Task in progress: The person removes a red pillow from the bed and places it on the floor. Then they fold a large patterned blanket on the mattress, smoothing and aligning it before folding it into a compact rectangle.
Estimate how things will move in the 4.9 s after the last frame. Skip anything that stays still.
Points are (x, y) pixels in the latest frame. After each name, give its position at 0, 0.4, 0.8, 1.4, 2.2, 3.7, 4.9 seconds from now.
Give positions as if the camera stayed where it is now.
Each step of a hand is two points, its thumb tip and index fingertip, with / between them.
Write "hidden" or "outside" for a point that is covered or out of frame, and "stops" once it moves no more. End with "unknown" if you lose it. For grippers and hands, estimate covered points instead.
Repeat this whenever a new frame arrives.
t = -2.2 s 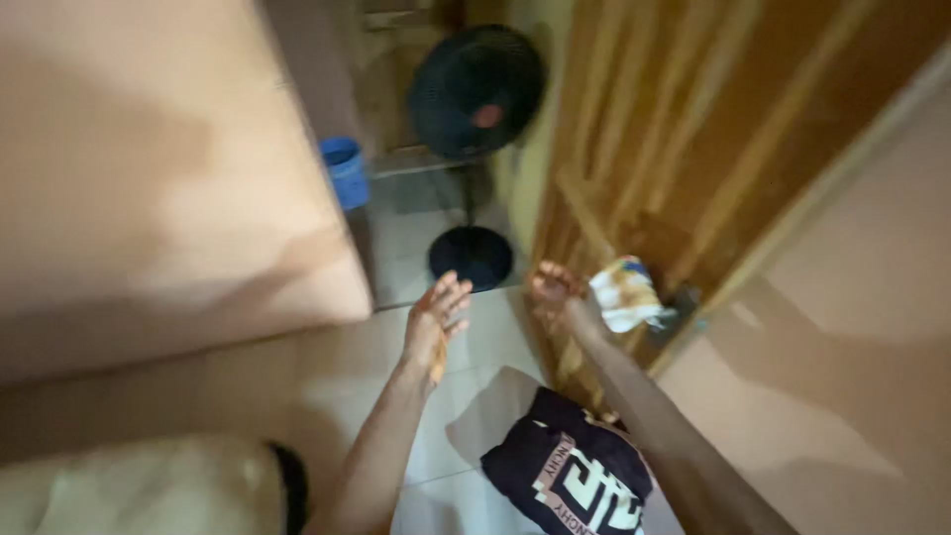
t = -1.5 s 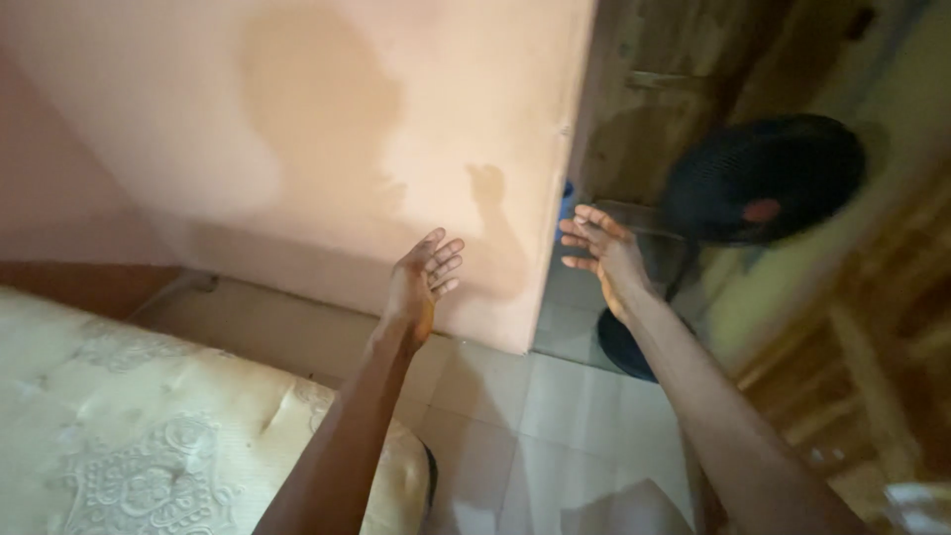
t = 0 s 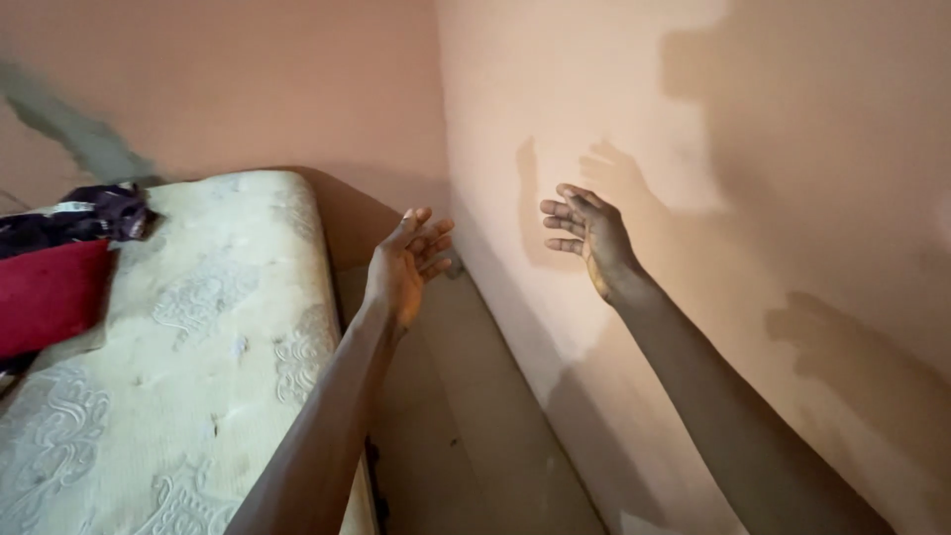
red pillow: (48, 294) (48, 294) (48, 294) (48, 294) (48, 294) (18, 282) (34, 281)
left hand: (411, 215)/(428, 212) (349, 155)/(363, 155) (293, 123)/(303, 126) (205, 115)/(211, 117) (135, 95)/(134, 104) (9, 309)/(13, 342) (76, 315)/(43, 339)
right hand: (567, 193)/(559, 188) (473, 123)/(467, 124) (406, 79)/(398, 84) (301, 69)/(296, 78) (199, 49)/(191, 61) (37, 244)/(33, 247) (35, 240)/(52, 245)

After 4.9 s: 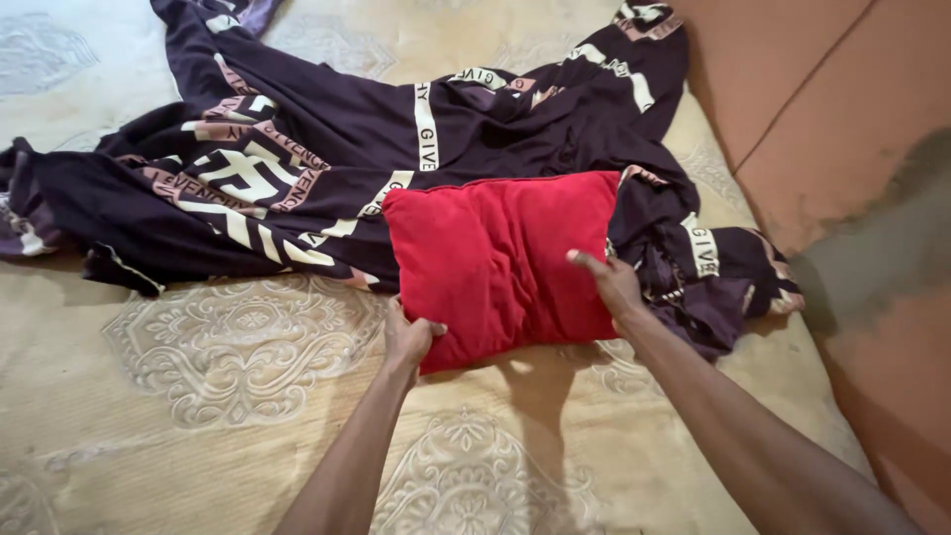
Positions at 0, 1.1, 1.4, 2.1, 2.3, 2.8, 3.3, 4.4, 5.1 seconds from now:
red pillow: (505, 267) outside hidden hidden hidden hidden hidden hidden outside
left hand: (445, 328)/(418, 298) outside unknown
right hand: (570, 256)/(585, 264) outside outside unknown

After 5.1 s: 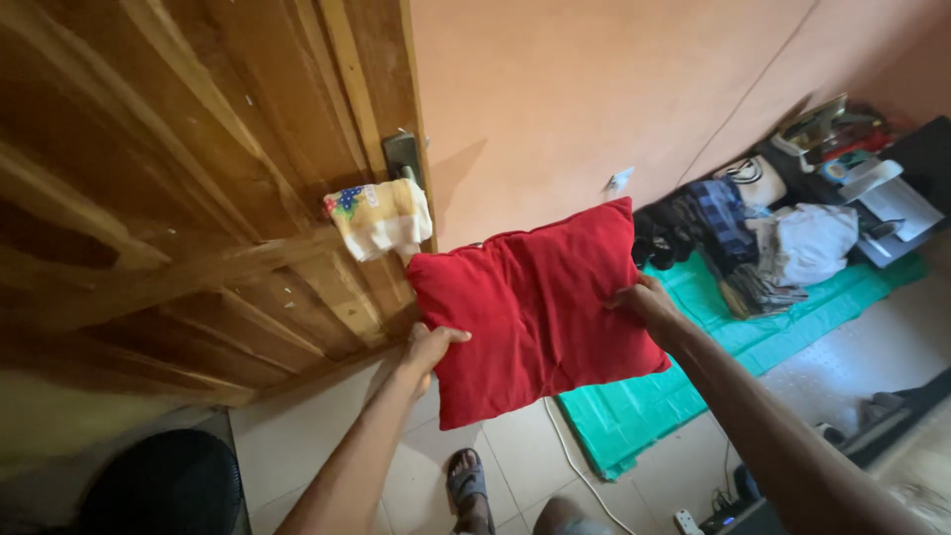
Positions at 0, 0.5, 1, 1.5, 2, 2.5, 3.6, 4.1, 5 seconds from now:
red pillow: (535, 314) (504, 290) (507, 300) (507, 300) (507, 300) hidden hidden hidden hidden
left hand: (481, 337)/(449, 331) (475, 301)/(443, 295) (492, 277)/(475, 271) (581, 190)/(572, 181) (747, 152)/(751, 143) outside unknown
right hand: (606, 303)/(607, 288) (559, 255)/(568, 244) (560, 239)/(562, 226) (651, 176)/(642, 174) (916, 228)/(903, 220) outside unknown

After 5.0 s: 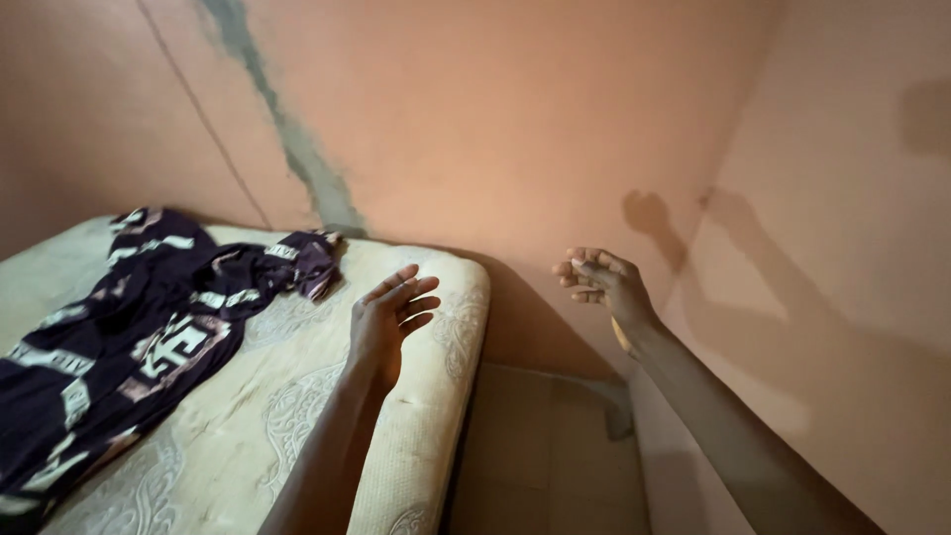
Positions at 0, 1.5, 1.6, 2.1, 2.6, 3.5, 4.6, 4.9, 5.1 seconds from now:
small purple patterned cloth bundle: (308, 263) (308, 263) (308, 263) (315, 259) (303, 261) (288, 316) (328, 327) (306, 342) (288, 346)
left hand: (416, 282)/(418, 269) (275, 242)/(268, 245) (281, 244)/(274, 248) (299, 261)/(291, 269) (293, 267)/(280, 299) (274, 344)/(274, 347) (286, 291)/(285, 300) (256, 294)/(260, 308) (229, 357)/(231, 369)
right hand: (578, 261)/(569, 254) (324, 220)/(321, 223) (324, 233)/(322, 234) (331, 287)/(325, 280) (311, 271)/(313, 273) (270, 288)/(272, 286) (351, 319)/(338, 318) (300, 319)/(289, 337) (304, 328)/(302, 330)

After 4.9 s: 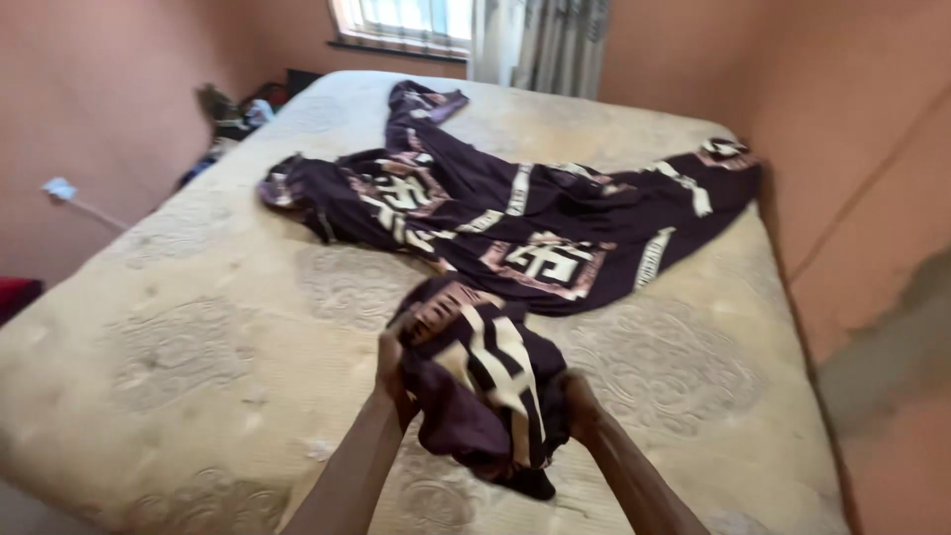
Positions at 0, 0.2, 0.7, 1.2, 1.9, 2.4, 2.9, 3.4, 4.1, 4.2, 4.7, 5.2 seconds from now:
small purple patterned cloth bundle: (478, 383) (402, 369) (2, 453) outside outside outside outside outside outside outside outside outside
left hand: (449, 308)/(456, 318) (352, 311)/(369, 317) outside/(42, 398) outside outside outside outside outside outside outside outside outside
right hand: (540, 365)/(526, 357) (413, 382)/(411, 380) outside/(2, 419) outside outside outside outside outside outside outside outside outside

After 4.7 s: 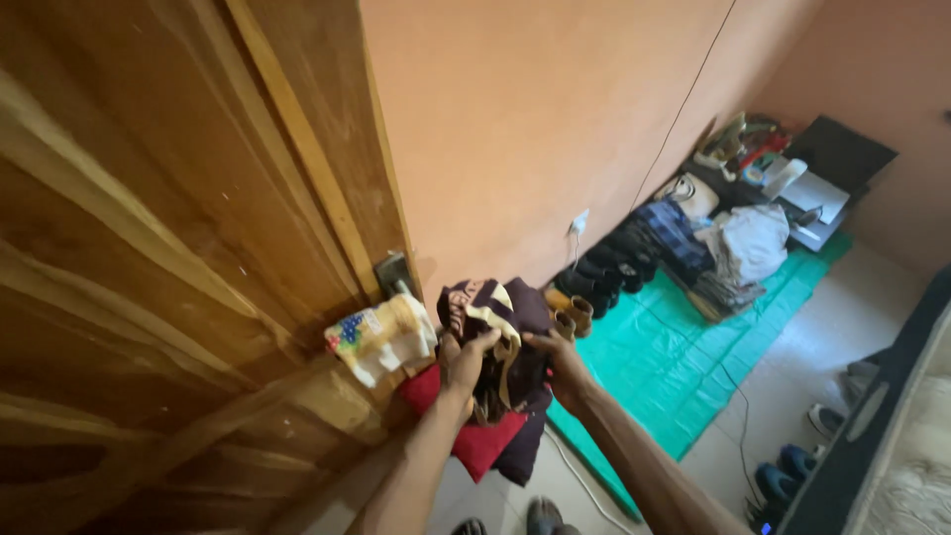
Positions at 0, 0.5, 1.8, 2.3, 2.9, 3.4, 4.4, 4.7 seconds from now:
left hand: (507, 318)/(474, 315) (498, 310)/(463, 308) (594, 303)/(588, 296) (863, 456)/(851, 440) outside unknown
right hand: (519, 338)/(525, 322) (509, 320)/(513, 317) (652, 313)/(645, 308) outside/(945, 513) outside unknown

